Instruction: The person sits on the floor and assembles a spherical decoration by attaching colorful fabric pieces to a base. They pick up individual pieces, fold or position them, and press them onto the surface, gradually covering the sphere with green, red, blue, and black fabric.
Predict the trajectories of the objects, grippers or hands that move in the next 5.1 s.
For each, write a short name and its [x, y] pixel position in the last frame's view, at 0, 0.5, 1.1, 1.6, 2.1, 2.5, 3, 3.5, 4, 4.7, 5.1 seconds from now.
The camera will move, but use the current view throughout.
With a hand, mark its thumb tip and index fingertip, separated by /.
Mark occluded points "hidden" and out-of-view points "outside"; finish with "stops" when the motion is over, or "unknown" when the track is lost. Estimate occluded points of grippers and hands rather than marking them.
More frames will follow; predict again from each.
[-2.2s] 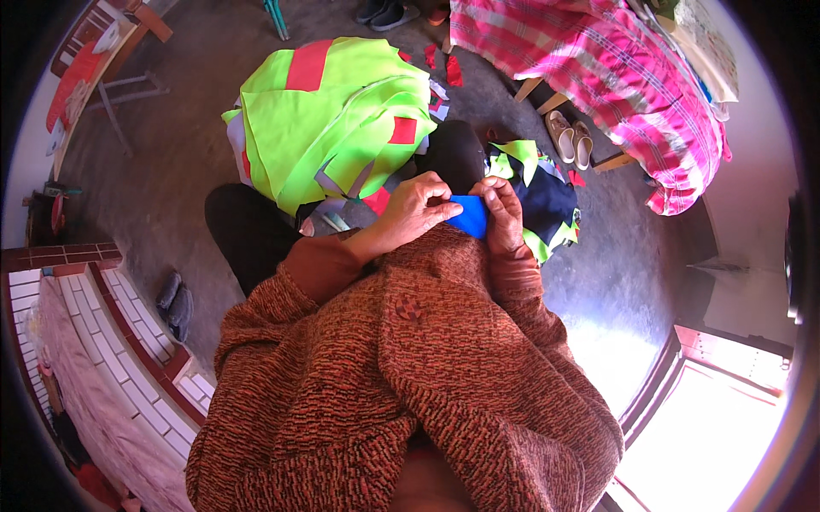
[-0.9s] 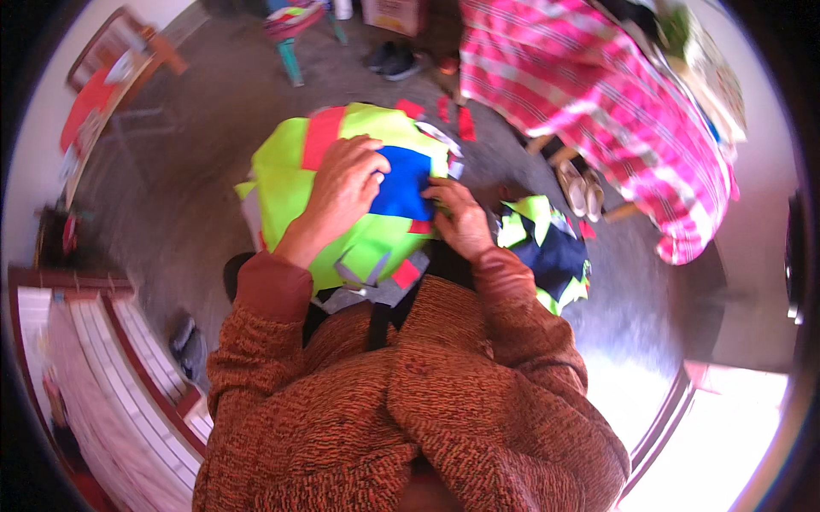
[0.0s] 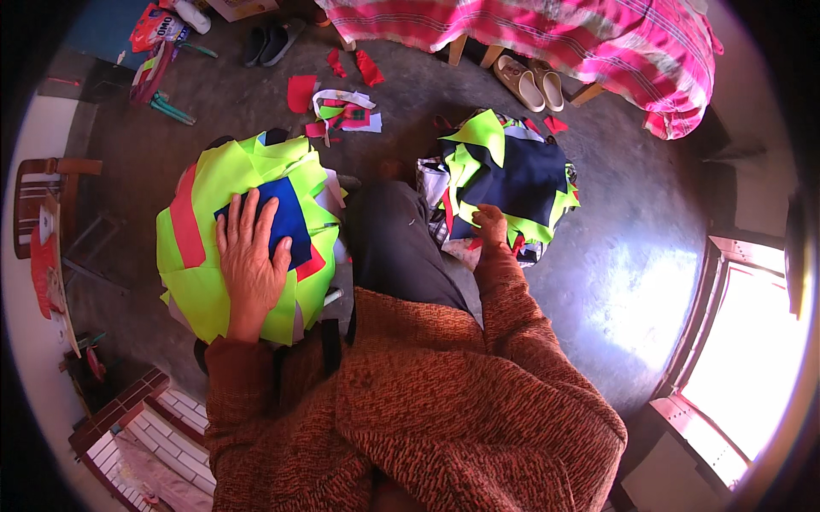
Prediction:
long navy fabric piece: [521, 177] [521, 177] [510, 176] [528, 201] [432, 258] [361, 307] [384, 272] [378, 269] [381, 264] [376, 268] [343, 305]
small neon green fabric piece: [480, 134] [480, 134] [502, 131] [493, 156] [332, 173] [282, 322] [202, 317] [154, 177] [223, 193] stops
left hand: [284, 239]/[274, 199] [287, 247]/[271, 212] [289, 248]/[272, 215] [283, 237]/[273, 199] [302, 297]/[288, 228] [276, 312]/[289, 294] [196, 307]/[203, 277] [135, 205]/[136, 184] [204, 206]/[201, 189] [209, 241]/[191, 233] [385, 340]/[342, 280]
right hand: [475, 212]/[476, 205] [483, 183]/[506, 167] [528, 169]/[525, 162] [575, 207]/[559, 185] [498, 223]/[442, 177] [405, 254]/[362, 227] [436, 225]/[400, 202] [423, 227]/[393, 212] [421, 222]/[393, 210] [416, 225]/[392, 215] [372, 293]/[357, 266]

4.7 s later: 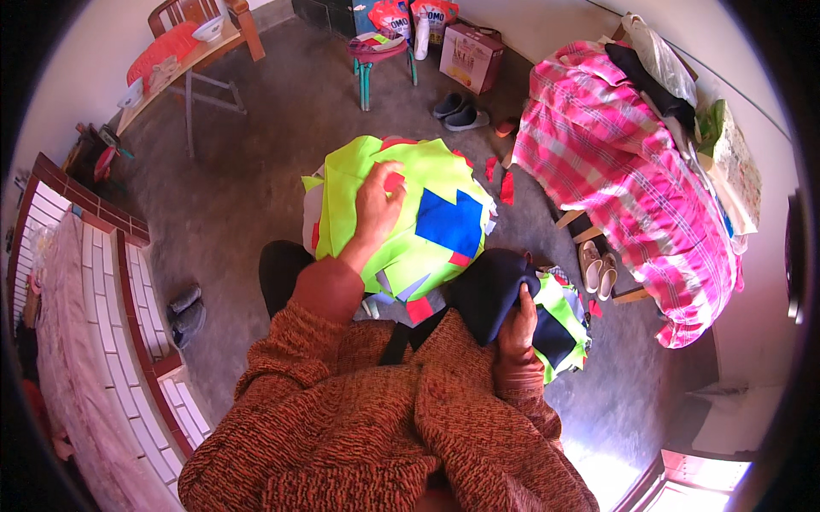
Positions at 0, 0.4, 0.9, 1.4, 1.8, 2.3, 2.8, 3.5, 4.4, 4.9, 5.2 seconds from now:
long navy fabric piece: [493, 292] [493, 285] [479, 282] [469, 278] [443, 275] [461, 228] [411, 141] [412, 176] [401, 178] stops
left hand: [405, 187]/[400, 170] [480, 333]/[483, 278] [460, 287]/[461, 273] [439, 261]/[448, 258] [405, 270]/[414, 247] [412, 209]/[427, 205] [334, 129]/[341, 125] [394, 168]/[388, 143] [422, 198]/[424, 170] stops
right hand: [525, 286]/[512, 274] [501, 296]/[490, 280] [470, 335]/[462, 314] [472, 338]/[482, 316] [495, 326]/[505, 303] [573, 278]/[578, 268] [511, 186]/[503, 169] [481, 221]/[482, 206] [522, 339]/[523, 337] [518, 333]/[523, 341] [520, 330]/[521, 336]

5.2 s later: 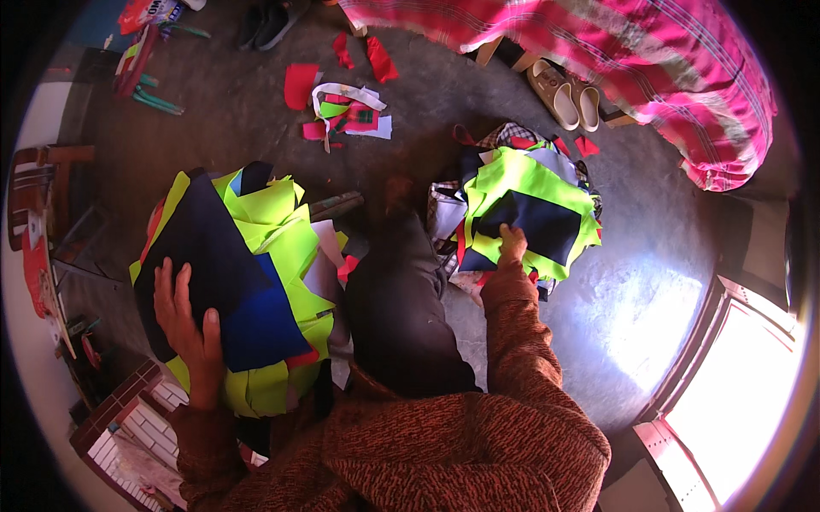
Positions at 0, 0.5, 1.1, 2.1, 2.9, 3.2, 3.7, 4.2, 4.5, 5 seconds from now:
triangular neon green fabric piece: hidden hidden [539, 195] [519, 288] [358, 344] [359, 331] [344, 354] [227, 353] [223, 348] [212, 343]
large neon green fabric piece: [532, 177] [532, 177] [563, 195] [576, 297] [323, 385] [328, 353] [384, 328] [450, 312] [401, 323] [397, 329]
wide navy fabric piece: [534, 224] [533, 218] [558, 230] [591, 335] [376, 391] [384, 362] [426, 379] [467, 373] [442, 380] [439, 382]
left hand: [210, 308]/[185, 267] [209, 310]/[184, 270] [210, 310]/[185, 269] [217, 305]/[182, 277] [380, 408]/[328, 346] [378, 401]/[332, 339] [305, 378]/[328, 350] [196, 382]/[209, 356] [187, 374]/[189, 353] [182, 371]/[166, 358]
right hand: [502, 223]/[508, 225] [477, 189]/[505, 181] [531, 225]/[536, 216] [549, 319]/[518, 284] [367, 377]/[358, 332] [379, 349]/[366, 325] [451, 330]/[426, 291] [506, 319]/[472, 281] [461, 325]/[434, 291] [458, 327]/[429, 293]

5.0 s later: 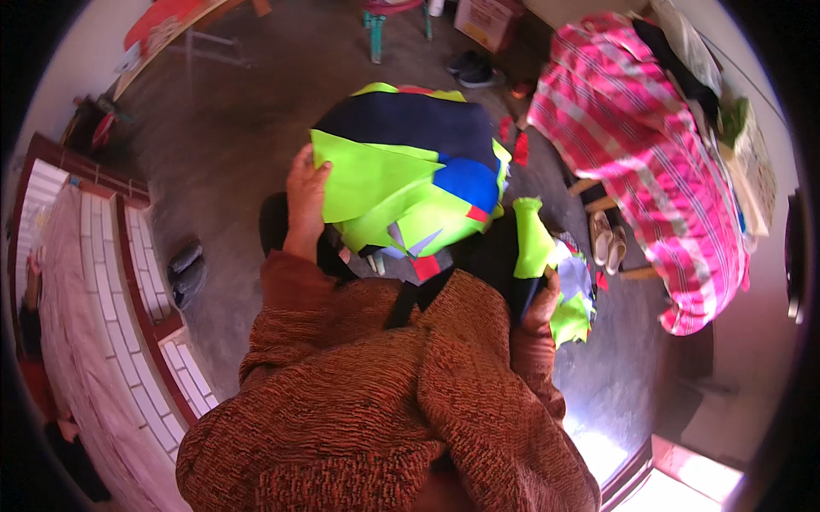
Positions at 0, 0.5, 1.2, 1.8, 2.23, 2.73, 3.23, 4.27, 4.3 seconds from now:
large neon green fabric piece: [532, 238] [519, 237] [510, 222] [500, 239] [507, 230] [434, 177] [416, 181] stops
wide navy fabric piece: [523, 294] [523, 278] [509, 257] [540, 267] [552, 282] [548, 283] [547, 279] [529, 202] [527, 201]
left hand: [326, 163]/[317, 146] [472, 241]/[477, 210] [494, 256]/[487, 234] [478, 244]/[480, 232] [497, 228]/[505, 208] [344, 154]/[345, 137] [313, 168]/[314, 158] [407, 180]/[397, 149] [408, 182]/[399, 150]
right hand: [548, 265]/[535, 247] [522, 260]/[526, 243] [506, 262]/[510, 246] [552, 267]/[546, 254] [582, 276]/[572, 260] [574, 274]/[566, 260] [577, 273]/[562, 256] [535, 195]/[536, 184] [529, 190]/[529, 179]

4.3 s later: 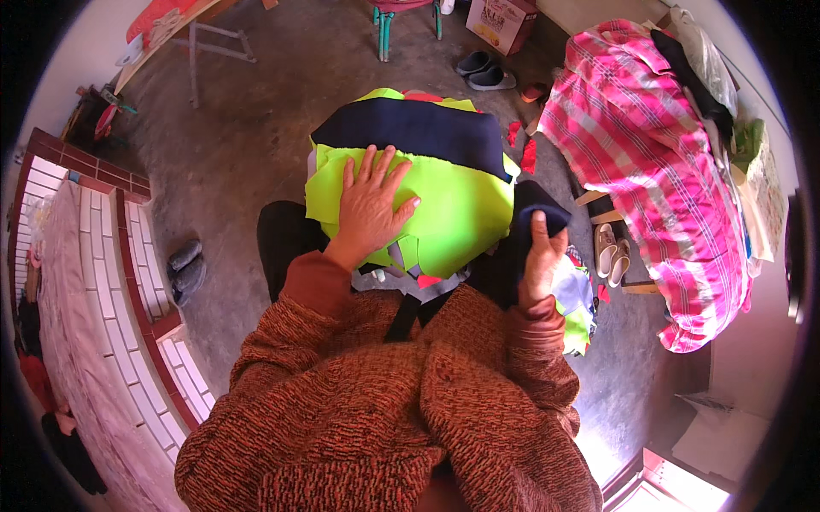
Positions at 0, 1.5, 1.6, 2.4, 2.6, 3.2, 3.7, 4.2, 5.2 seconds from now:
wide navy fabric piece: [536, 224] [485, 225] [485, 225] [490, 225] [490, 225] [492, 222] [493, 222] [495, 220] [553, 160]
right hand: [539, 214]/[540, 201] [479, 214]/[483, 206] [480, 213]/[484, 206] [488, 206]/[484, 201] [490, 206]/[485, 198] [490, 207]/[485, 198] [492, 207]/[488, 197] [500, 206]/[495, 196] [623, 108]/[603, 87]

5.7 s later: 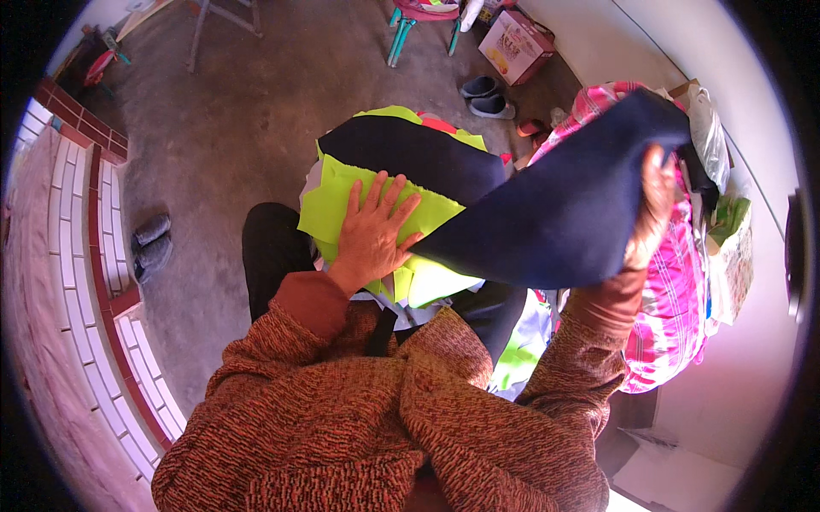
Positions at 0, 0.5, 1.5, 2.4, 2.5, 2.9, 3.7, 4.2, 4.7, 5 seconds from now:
wide navy fabric piece: [564, 205] [442, 220] stops
neon green fabric scrap: hidden hidden [502, 343] [502, 343] [502, 343] [502, 343] [502, 343] [496, 352] [473, 355] [483, 358]
left hand: [410, 233]/[417, 196] [391, 222]/[405, 197] [402, 230]/[407, 200] [397, 224]/[402, 195] [399, 225]/[401, 194] [395, 224]/[391, 191] [400, 227]/[390, 187] unknown
right hand: [648, 150]/[642, 117] [497, 141]/[519, 112] [435, 196]/[451, 168] [487, 374]/[484, 371] [477, 371]/[476, 369] [480, 361]/[494, 356] [481, 351]/[488, 343] [476, 345]/[490, 341] [481, 353]/[490, 351] [492, 361]/[520, 362]

